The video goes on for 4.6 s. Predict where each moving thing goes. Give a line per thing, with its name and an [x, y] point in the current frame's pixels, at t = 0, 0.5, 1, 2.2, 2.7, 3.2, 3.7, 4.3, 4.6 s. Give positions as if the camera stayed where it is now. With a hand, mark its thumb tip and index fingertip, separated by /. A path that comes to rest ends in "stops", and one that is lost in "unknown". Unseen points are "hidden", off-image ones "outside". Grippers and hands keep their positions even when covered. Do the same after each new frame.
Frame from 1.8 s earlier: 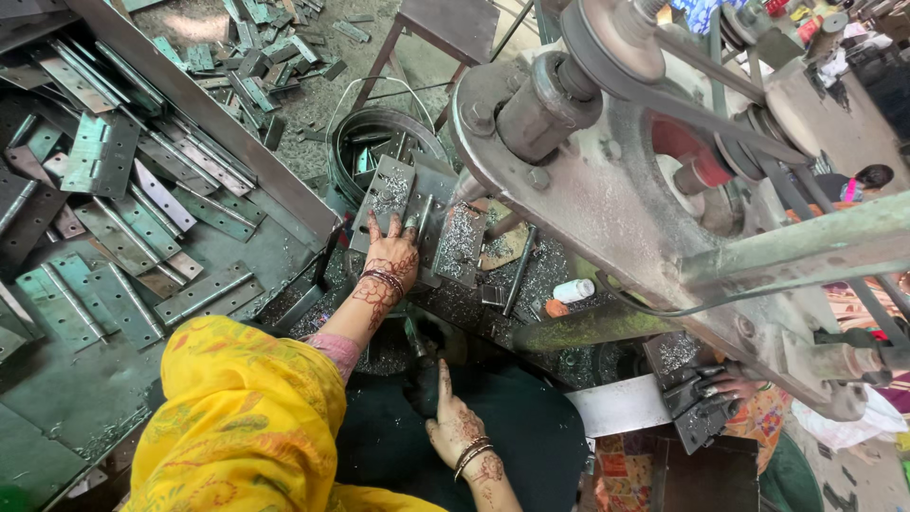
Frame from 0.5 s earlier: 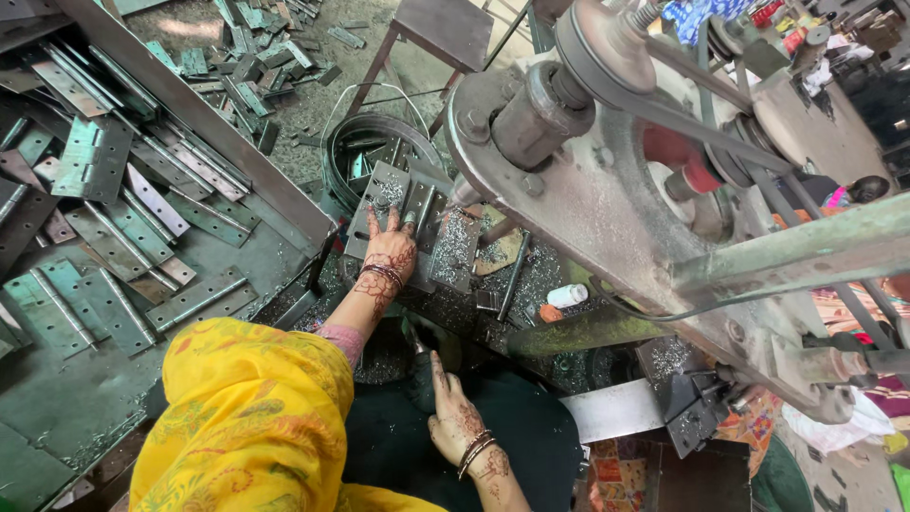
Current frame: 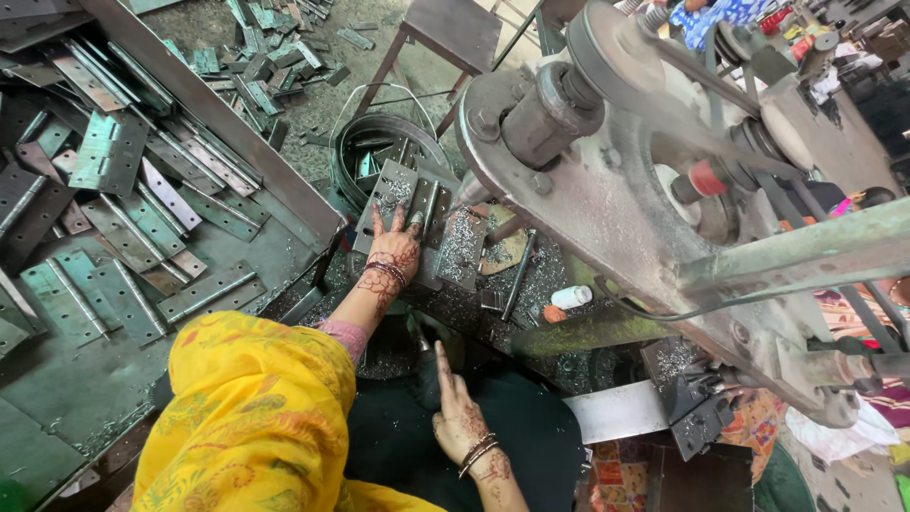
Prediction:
black-wrapped drill press lever handle: [428, 381] [408, 398] [431, 381] [434, 372] [434, 374] [424, 381] [429, 382] [421, 388] [393, 407]
steel butt hinge: [210, 297] [210, 297] [210, 297] [210, 297] [228, 295] [231, 259] [420, 252] [415, 240] [412, 239]
left hand: [412, 247]/[421, 231] [415, 248]/[417, 235] [415, 246]/[415, 228] [222, 286]/[222, 270] [237, 296]/[236, 268] [220, 263]/[221, 229] [400, 242]/[410, 218] [402, 285]/[401, 268] [398, 278]/[397, 270]
right hand: [441, 417]/[443, 342] [420, 425]/[430, 369] [439, 418]/[456, 351] [445, 407]/[456, 340] [446, 408]/[457, 341] [435, 416]/[446, 349] [437, 421]/[448, 352] [428, 428]/[443, 356] [396, 446]/[422, 384]

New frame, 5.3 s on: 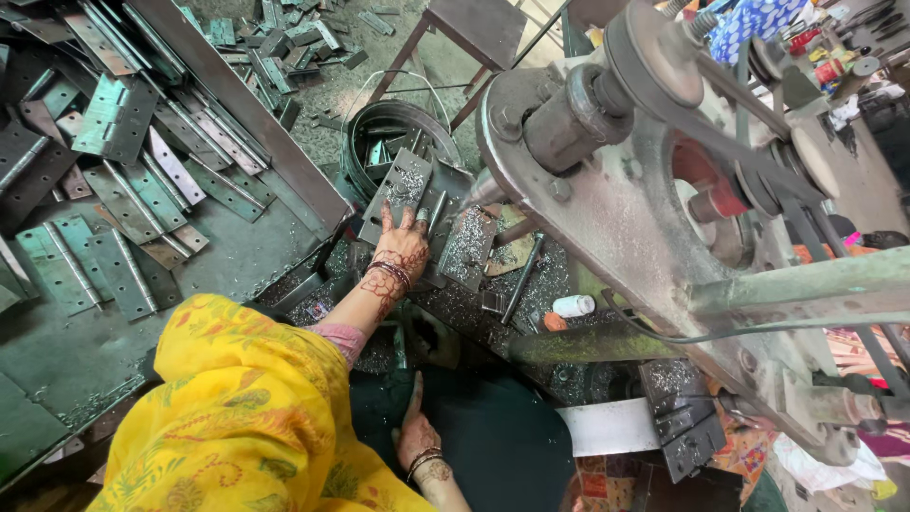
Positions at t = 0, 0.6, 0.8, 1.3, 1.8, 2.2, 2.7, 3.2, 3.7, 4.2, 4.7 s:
black-wrapped drill press lever handle: [398, 395] [413, 400] [398, 407] [424, 388] [403, 398] [434, 382] [433, 389] [434, 387] [434, 387] [434, 383] [446, 371]
steel butt hinge: [435, 216] [447, 216] [450, 216] [451, 197] [454, 194] [446, 233] [440, 258] [482, 279] [441, 251] [442, 241] [440, 241]
left hand: [418, 258]/[419, 244] [428, 250]/[429, 243] [426, 251]/[426, 240] [429, 241]/[432, 222] [428, 237]/[431, 223] [420, 281]/[419, 271] [431, 274]/[433, 263] [448, 254]/[454, 245] [413, 267]/[422, 249] [418, 277]/[423, 262] [417, 278]/[419, 264]
right hand: [398, 431]/[425, 375] [419, 442]/[443, 374] [396, 442]/[427, 385] [429, 430]/[454, 366] [409, 430]/[432, 378] [436, 418]/[461, 353] [429, 426]/[456, 363] [495, 309]/[504, 299] [435, 301]/[439, 278] [423, 415]/[464, 364] [437, 404]/[469, 361]

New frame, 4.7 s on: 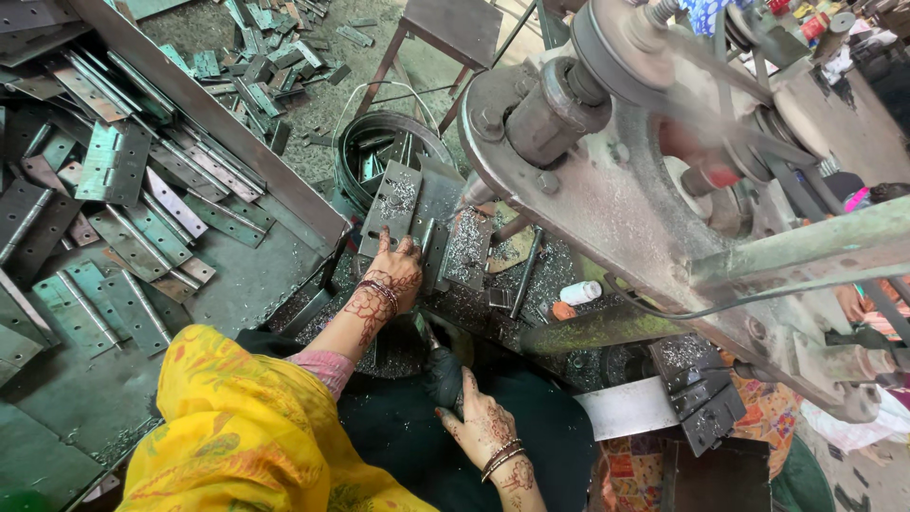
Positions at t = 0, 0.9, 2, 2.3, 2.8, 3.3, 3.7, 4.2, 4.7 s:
black-wrapped drill press lever handle: [445, 378] [444, 377] [437, 387] [417, 397] [429, 399] [436, 392] [409, 414] [437, 392] [412, 408]
steel butt hinge: [425, 247] [426, 242] [429, 239] [431, 235] [428, 224] [433, 218] [439, 215] [440, 203] [441, 194]
left hand: [406, 288]/[407, 274] [417, 287]/[409, 273] [417, 279]/[411, 265] [417, 280]/[411, 269] [419, 267]/[413, 258] [420, 260]/[417, 251] [419, 259]/[418, 251] [422, 254]/[425, 236] [421, 248]/[423, 228]
right hand: [440, 413]/[468, 365] [438, 411]/[467, 361] [438, 424]/[462, 379] [418, 433]/[439, 396] [434, 438]/[451, 392] [443, 430]/[457, 386] [415, 442]/[435, 401] [446, 435]/[465, 383] [422, 444]/[441, 404]

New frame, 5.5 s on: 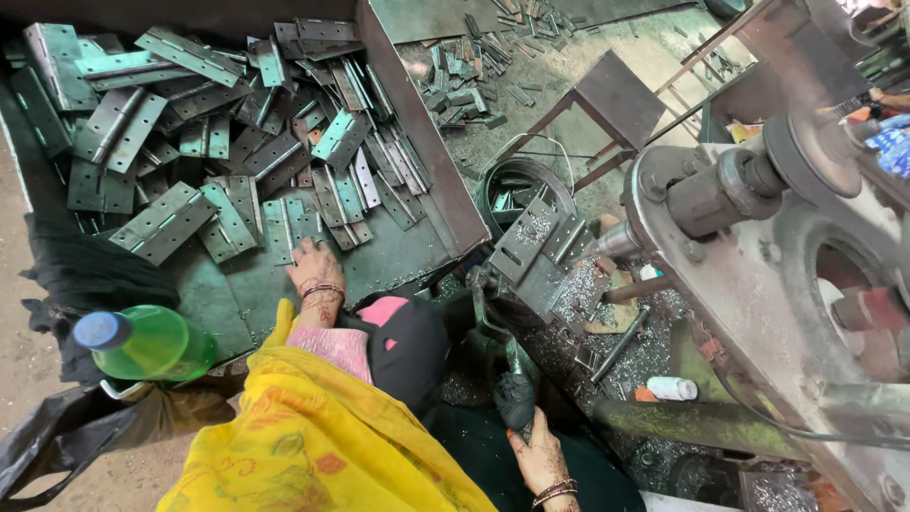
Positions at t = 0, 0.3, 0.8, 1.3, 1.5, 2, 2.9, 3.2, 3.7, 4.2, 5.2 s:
black-wrapped drill press lever handle: [515, 401] [513, 397] [519, 400] [507, 394] [507, 392] [518, 394] [492, 409] [498, 410] [498, 406] [479, 407] [488, 417]
steel butt hinge: [318, 233] [318, 238] [325, 271] [393, 238] [498, 248] [549, 281] [566, 267] [564, 261] [568, 255] [576, 248] [579, 244]
left hand: [337, 265]/[326, 251] [322, 276]/[323, 254] [311, 294]/[285, 255] [363, 242]/[358, 201] [469, 245]/[476, 205] [513, 311]/[518, 298] [525, 295]/[529, 286] [531, 293]/[528, 286] [534, 285]/[532, 280] [537, 284]/[540, 275] [539, 274]/[547, 261]
right hand: [510, 430]/[533, 403] [507, 429]/[530, 401] [507, 430]/[536, 403] [496, 428]/[526, 398] [495, 427]/[527, 396] [505, 428]/[537, 398] [486, 439]/[516, 409] [492, 448]/[521, 414] [490, 444]/[519, 412] [466, 444]/[498, 416] [485, 448]/[512, 417]

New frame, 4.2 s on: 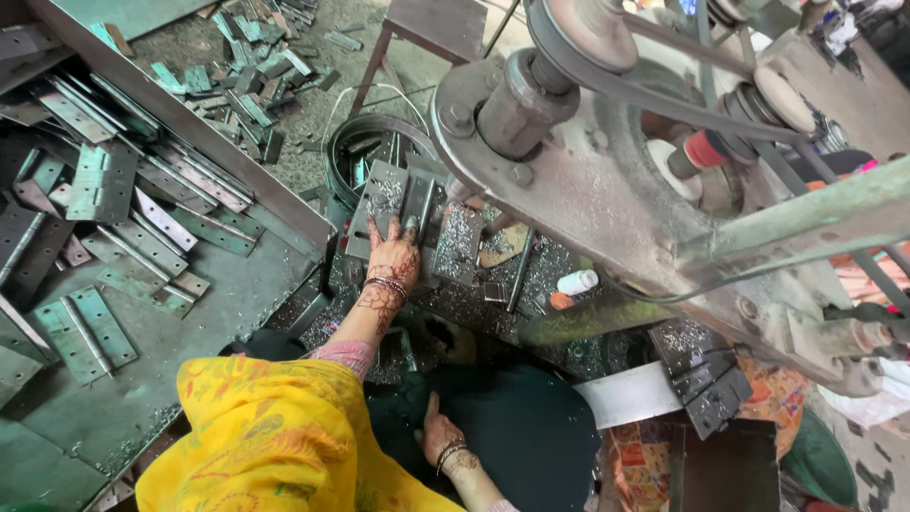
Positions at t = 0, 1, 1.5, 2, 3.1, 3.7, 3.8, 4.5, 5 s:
black-wrapped drill press lever handle: [412, 401] [419, 411] [435, 383] [434, 393] [440, 401] [435, 389] [436, 384] [428, 393] [412, 407]
steel butt hinge: [424, 212] [426, 207] [417, 250] [414, 276] [421, 262] [417, 248] stops
left hand: [409, 260]/[410, 249] [408, 250]/[412, 232] [397, 306]/[395, 293] [412, 282]/[419, 268] [408, 305]/[410, 280] [399, 282]/[404, 271] stops
right hand: [416, 441]/[436, 397] [428, 440]/[444, 395] [441, 420]/[456, 374] [434, 421]/[459, 368] [428, 320]/[423, 293] [425, 421]/[456, 368] [429, 417]/[459, 365] [435, 433]/[453, 370] [411, 438]/[433, 381]

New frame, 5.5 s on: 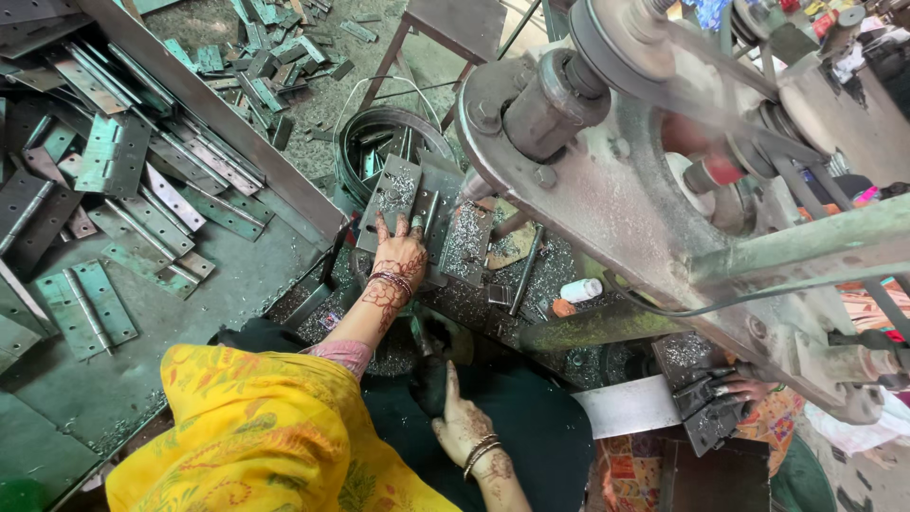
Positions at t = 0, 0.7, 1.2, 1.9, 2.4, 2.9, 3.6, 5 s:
black-wrapped drill press lever handle: [431, 384] [429, 386] [423, 388] [419, 398] [404, 404] [451, 378] [449, 377] [443, 381]
steel butt hinge: [429, 219] [434, 210] [438, 202] [440, 193] [440, 191] [447, 195] stops
steel butt hinge: [87, 309] [87, 309] [87, 309] [87, 309] [87, 309] [87, 309] [125, 332] [453, 257]
left hand: [415, 256]/[414, 242] [421, 246]/[421, 237] [420, 250]/[420, 231] [419, 247]/[420, 231] [419, 244]/[418, 224] [354, 225]/[344, 219] [184, 352]/[179, 331] [413, 266]/[421, 248]
right hand: [435, 424]/[455, 360] [435, 429]/[454, 362] [427, 423]/[449, 359] [425, 432]/[446, 371] [421, 434]/[440, 375] [453, 413]/[470, 357] [454, 417]/[470, 358] [448, 422]/[467, 359]

